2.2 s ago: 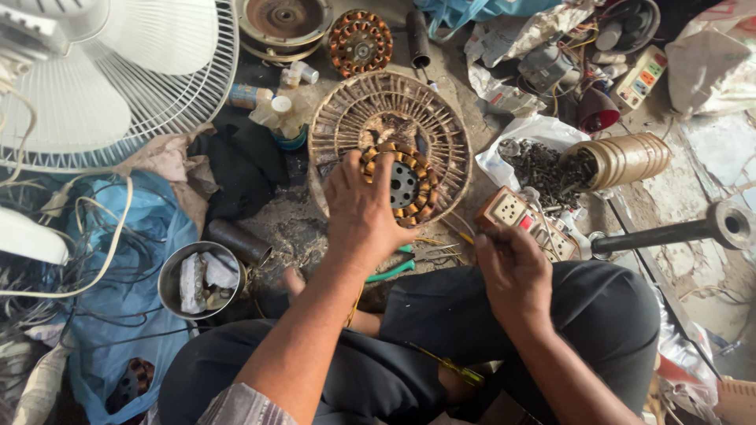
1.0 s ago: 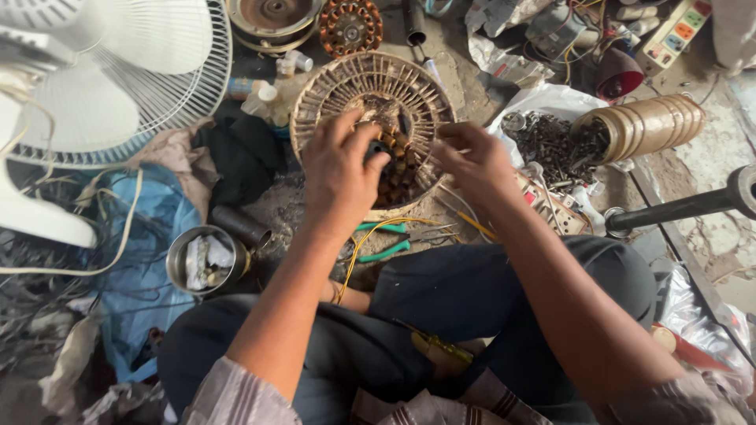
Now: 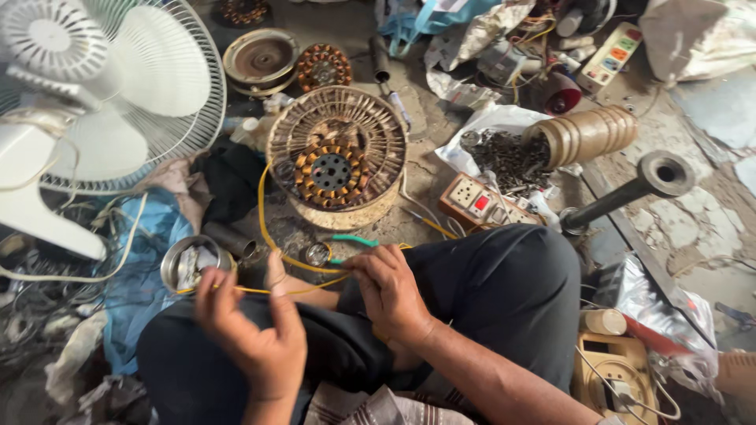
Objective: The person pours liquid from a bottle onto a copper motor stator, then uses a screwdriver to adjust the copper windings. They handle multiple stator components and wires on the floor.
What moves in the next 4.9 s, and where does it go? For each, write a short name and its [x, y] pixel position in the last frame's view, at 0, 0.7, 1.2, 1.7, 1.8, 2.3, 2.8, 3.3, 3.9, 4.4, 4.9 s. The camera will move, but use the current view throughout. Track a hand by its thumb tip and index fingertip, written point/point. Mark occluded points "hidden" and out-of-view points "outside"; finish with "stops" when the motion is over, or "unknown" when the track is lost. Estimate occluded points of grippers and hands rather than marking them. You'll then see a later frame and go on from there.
pair of yellow wires: [289, 262] [293, 283] [282, 285] [273, 287] [272, 288] [262, 271] [346, 217] [289, 229] [318, 230] [365, 177] [370, 192]
small black plug with cord: hidden hidden [557, 208] [555, 203] [548, 193] [478, 183] [469, 180] stops
left hand: [278, 291]/[233, 279] [232, 253]/[262, 254] unknown
right hand: [358, 278]/[346, 271] [544, 208]/[550, 181] [557, 209]/[562, 203] [554, 209]/[553, 198] [546, 198]/[545, 187] [479, 189]/[480, 186] [383, 252]/[376, 227] [449, 145]/[441, 134] [451, 160]/[440, 152] [442, 158]/[429, 150] [429, 164]/[417, 158]

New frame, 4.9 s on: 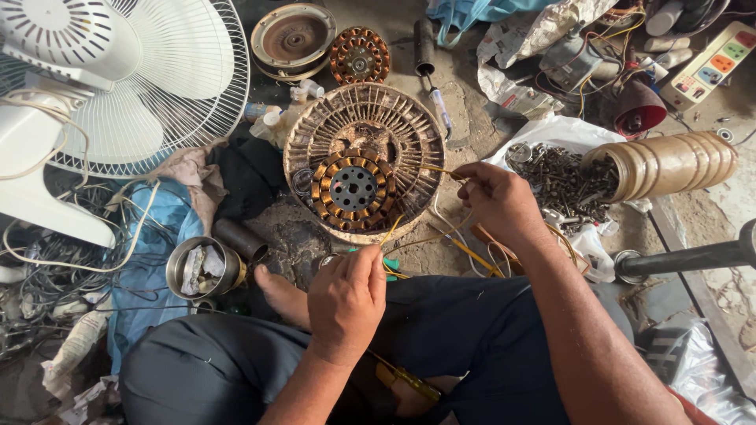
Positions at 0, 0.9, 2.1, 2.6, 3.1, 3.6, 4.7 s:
copper-wound stator with dark grey core: [353, 189] [353, 189] [353, 189] [353, 189] [353, 189] [353, 189] [382, 181]
pair of yellow wires: [387, 238] [381, 236] [371, 292] [371, 289] [378, 320] [463, 292] [486, 284]
left hand: [379, 253]/[375, 247] [370, 252]/[365, 247] [338, 218]/[336, 207] [331, 218]/[329, 208] [340, 314]/[345, 303] [432, 282]/[431, 271] [423, 218]/[419, 213]
right hand: [470, 185]/[457, 174] [475, 181]/[461, 171] [431, 304]/[425, 294] [428, 309]/[421, 302] [406, 353]/[406, 343] [460, 320]/[454, 311] [509, 291]/[501, 278]

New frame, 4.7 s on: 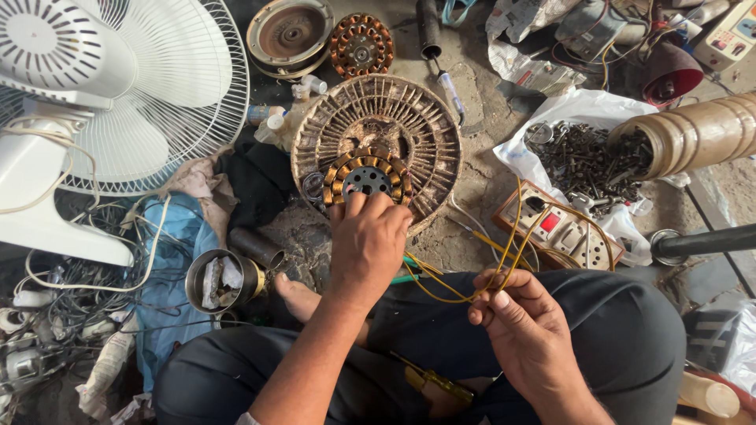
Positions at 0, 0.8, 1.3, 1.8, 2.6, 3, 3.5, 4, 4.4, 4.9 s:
left hand: [409, 222]/[405, 217] [428, 170]/[420, 162] [372, 208]/[375, 192] [385, 227]/[378, 225] [388, 240]/[377, 229] [413, 224]/[403, 212] [388, 212]/[379, 210] [388, 211]/[379, 212] [371, 229]/[357, 215] [395, 234]/[376, 225]
right hand: [503, 295]/[495, 281] [499, 297]/[491, 284] [497, 297]/[489, 285] [492, 300]/[485, 286] [489, 299]/[480, 287] [494, 300]/[484, 286] [497, 301]/[489, 288] [497, 302]/[487, 289] [494, 302]/[484, 289] [490, 302]/[480, 289]

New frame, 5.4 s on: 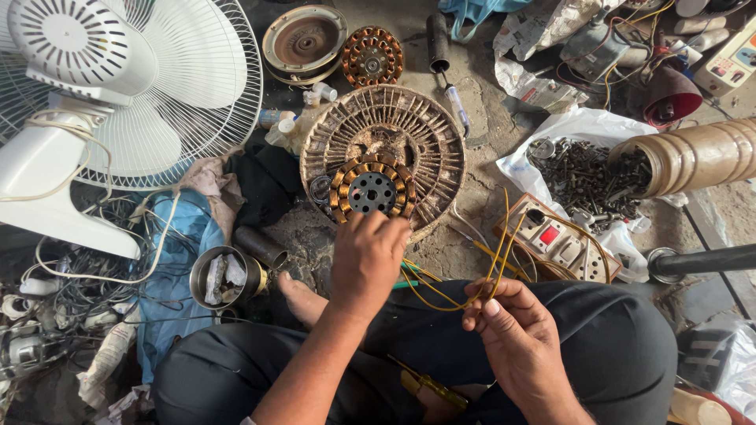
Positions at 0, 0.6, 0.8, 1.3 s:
copper-wound stator with dark grey core: [372, 194] [356, 202] stops
pair of yellow wires: [477, 295] [393, 307] [365, 313] [272, 263]
left hand: [411, 233]/[399, 224] [386, 328]/[394, 310] [360, 335]/[366, 327] [255, 236]/[264, 238]
right hand: [493, 302]/[484, 289] [403, 335]/[395, 325] [375, 346]/[372, 340] [403, 377]/[405, 364]

